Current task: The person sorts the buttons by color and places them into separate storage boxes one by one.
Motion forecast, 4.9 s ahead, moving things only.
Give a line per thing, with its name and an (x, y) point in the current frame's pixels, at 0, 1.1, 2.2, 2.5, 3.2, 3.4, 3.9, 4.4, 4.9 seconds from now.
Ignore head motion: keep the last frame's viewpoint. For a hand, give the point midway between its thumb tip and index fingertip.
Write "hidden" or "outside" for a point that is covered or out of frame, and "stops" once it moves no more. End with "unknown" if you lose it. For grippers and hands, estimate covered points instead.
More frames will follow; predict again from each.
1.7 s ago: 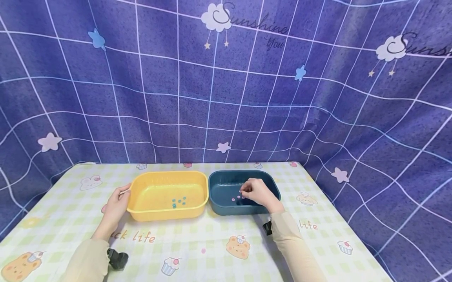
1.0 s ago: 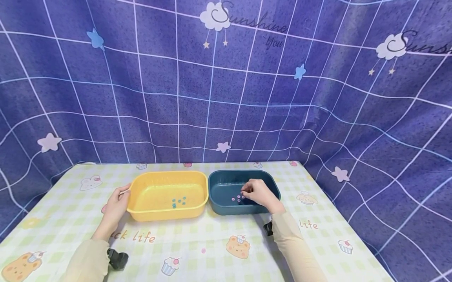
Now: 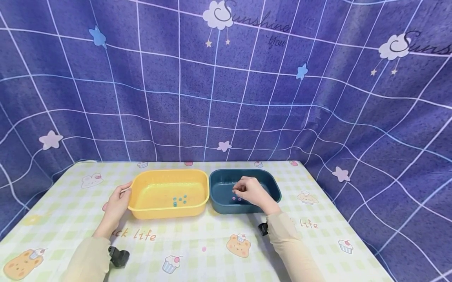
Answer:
right hand: (229, 191) (212, 199) (199, 215) (197, 220) (196, 233) (197, 236) (196, 243) (199, 248) (199, 249)

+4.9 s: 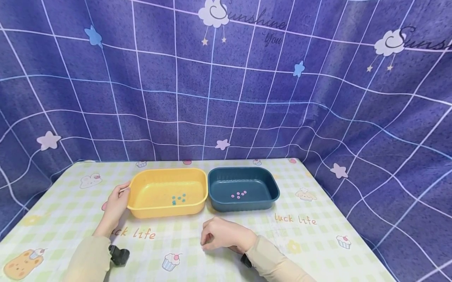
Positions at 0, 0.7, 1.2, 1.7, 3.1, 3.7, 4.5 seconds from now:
small pink button: (203, 248) (201, 247) (201, 238) (207, 222) (221, 196) (232, 190) (243, 188)
right hand: (198, 247) (198, 246) (197, 237) (202, 222) (216, 198) (227, 191) (239, 189)

